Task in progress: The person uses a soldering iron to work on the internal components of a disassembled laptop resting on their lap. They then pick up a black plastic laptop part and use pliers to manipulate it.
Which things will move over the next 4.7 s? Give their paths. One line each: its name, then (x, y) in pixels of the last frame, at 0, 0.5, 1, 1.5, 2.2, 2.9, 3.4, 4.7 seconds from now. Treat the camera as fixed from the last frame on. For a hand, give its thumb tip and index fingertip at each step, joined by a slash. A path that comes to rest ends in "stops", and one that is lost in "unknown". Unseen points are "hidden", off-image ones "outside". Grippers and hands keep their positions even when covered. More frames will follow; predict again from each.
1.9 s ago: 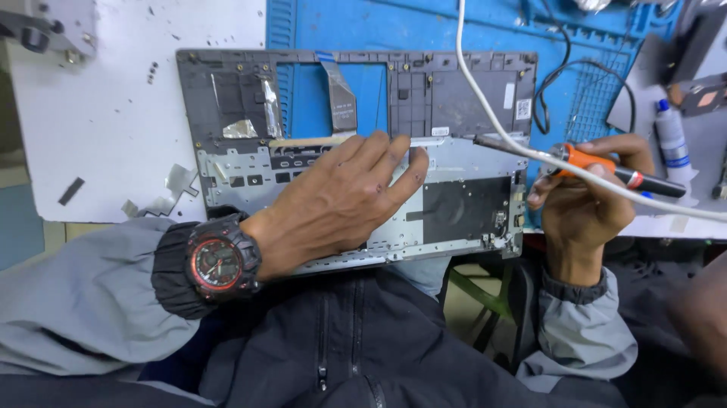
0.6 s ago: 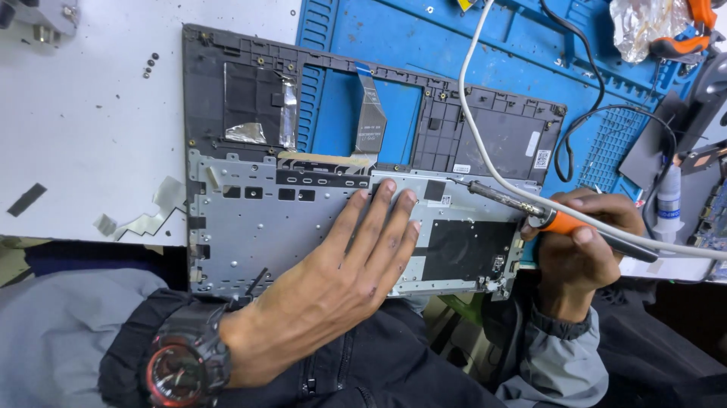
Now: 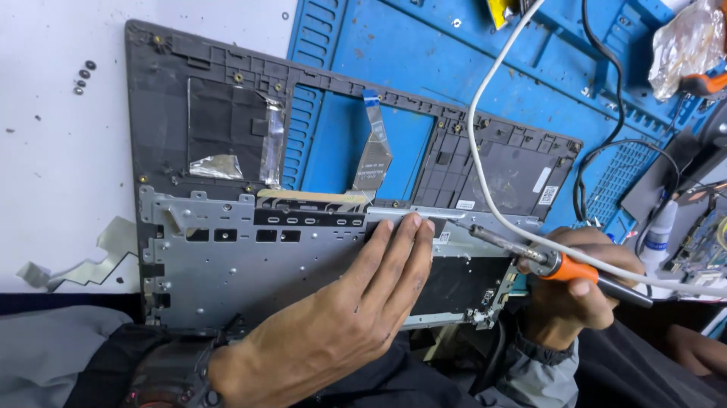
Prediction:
orange-handled soldering iron: (560, 266) (551, 259) (552, 261) (569, 260) (559, 252) (540, 266) (545, 265) (575, 264)
left hand: (413, 313)/(438, 240) (402, 307)/(432, 244) (404, 308)/(427, 243) (402, 312)/(425, 245) (402, 308)/(425, 244) (401, 310)/(423, 243) (403, 310)/(428, 246) (399, 304)/(427, 240)
right hand: (573, 283)/(571, 258) (563, 283)/(567, 257) (568, 282)/(572, 260) (581, 277)/(581, 254) (604, 263)/(565, 242) (547, 287)/(562, 264) (565, 286)/(566, 266) (613, 289)/(603, 262)

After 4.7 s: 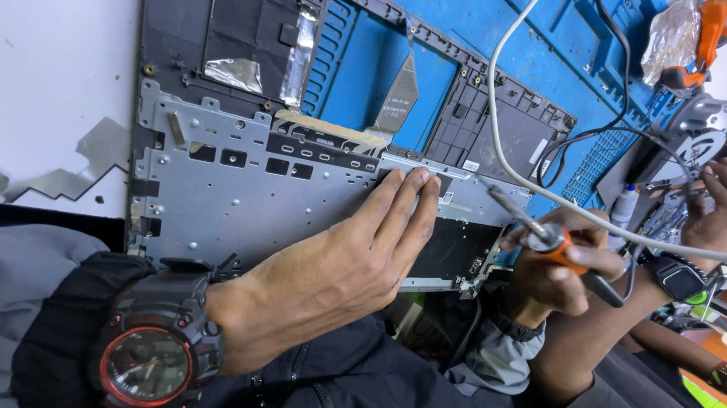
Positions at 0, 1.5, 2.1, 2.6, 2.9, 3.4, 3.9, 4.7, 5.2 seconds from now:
orange-handled soldering iron: (553, 244) (545, 232) stops
right hand: (585, 267)/(578, 242) (554, 239)/(565, 237) (567, 246)/(561, 217) (568, 246)/(558, 229) (566, 247)/(563, 247) (571, 247)/(568, 237) (570, 242)/(561, 230) (571, 244)/(559, 227) (568, 243)/(555, 228)

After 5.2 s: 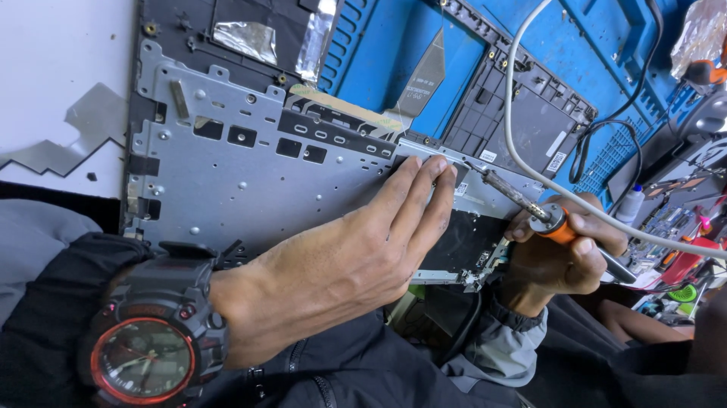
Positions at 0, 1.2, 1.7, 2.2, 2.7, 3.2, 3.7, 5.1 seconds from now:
right hand: (579, 240)/(568, 224) (584, 242)/(574, 226) (586, 240)/(575, 223) (588, 241)/(579, 224) stops

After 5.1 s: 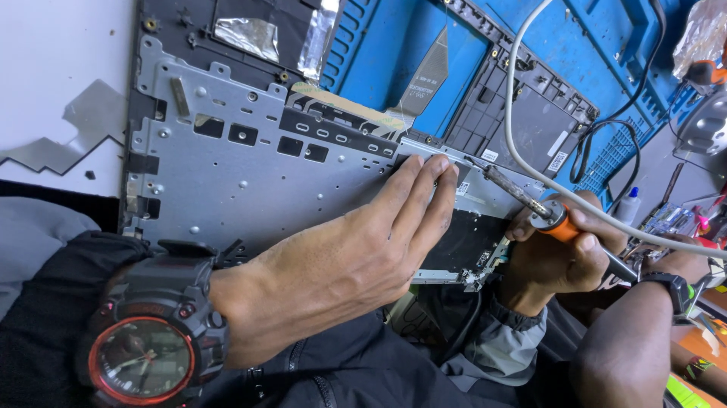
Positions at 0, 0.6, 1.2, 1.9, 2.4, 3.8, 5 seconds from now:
orange-handled soldering iron: (558, 221) (561, 223) (557, 221) (583, 226) (609, 249) (616, 231) outside
left hand: (412, 253)/(454, 191) (410, 254)/(453, 194) (415, 257)/(453, 191) (377, 306)/(453, 203) (525, 364)/(576, 373) (388, 325)/(492, 230) (423, 293)/(498, 256)
right hand: (582, 239)/(572, 221) (588, 241)/(576, 222) (587, 239)/(575, 222) (607, 246)/(599, 226) (634, 270)/(628, 250) (642, 248)/(631, 227) outside

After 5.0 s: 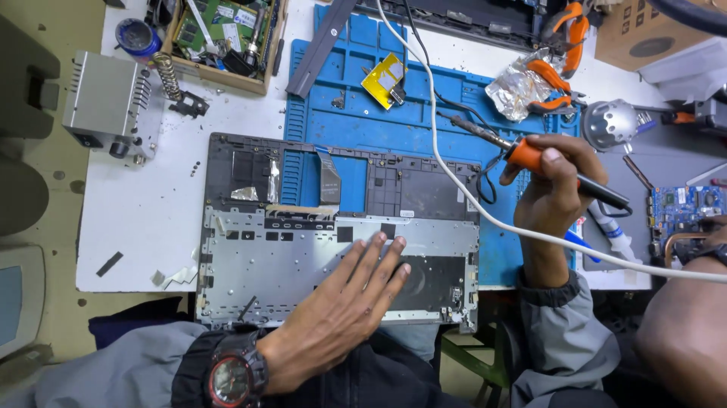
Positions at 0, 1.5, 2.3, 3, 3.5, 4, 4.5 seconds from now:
orange-handled soldering iron: (523, 153) (493, 156) (503, 239) (489, 233) (485, 231) (493, 228) (493, 234)
left hand: (375, 307)/(410, 266) (387, 309)/(395, 265) (376, 286)/(399, 243) (381, 273)/(395, 225) (376, 262)/(382, 226) stops
right hand: (548, 155)/(531, 149) (516, 157)/(503, 150) (524, 240)/(508, 233) (505, 230)/(490, 225) (503, 227)/(489, 224) (511, 219)/(504, 224) (512, 228)/(498, 229)

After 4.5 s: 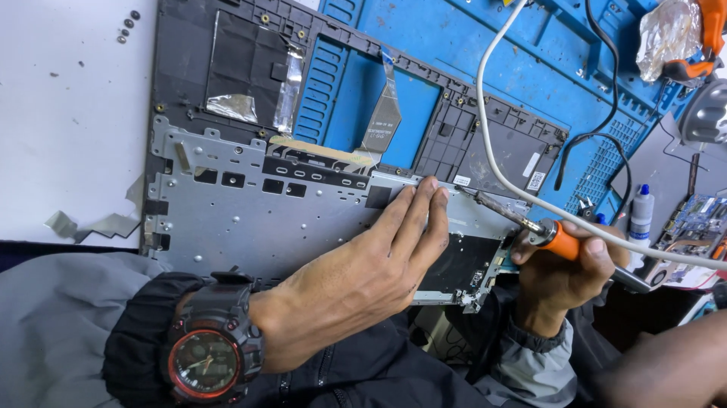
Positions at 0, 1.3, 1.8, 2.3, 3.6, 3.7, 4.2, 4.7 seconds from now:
right hand: (589, 242)/(566, 234) (575, 259)/(562, 239) (574, 256)/(561, 238) (574, 257)/(561, 238) (580, 253)/(567, 237) stops

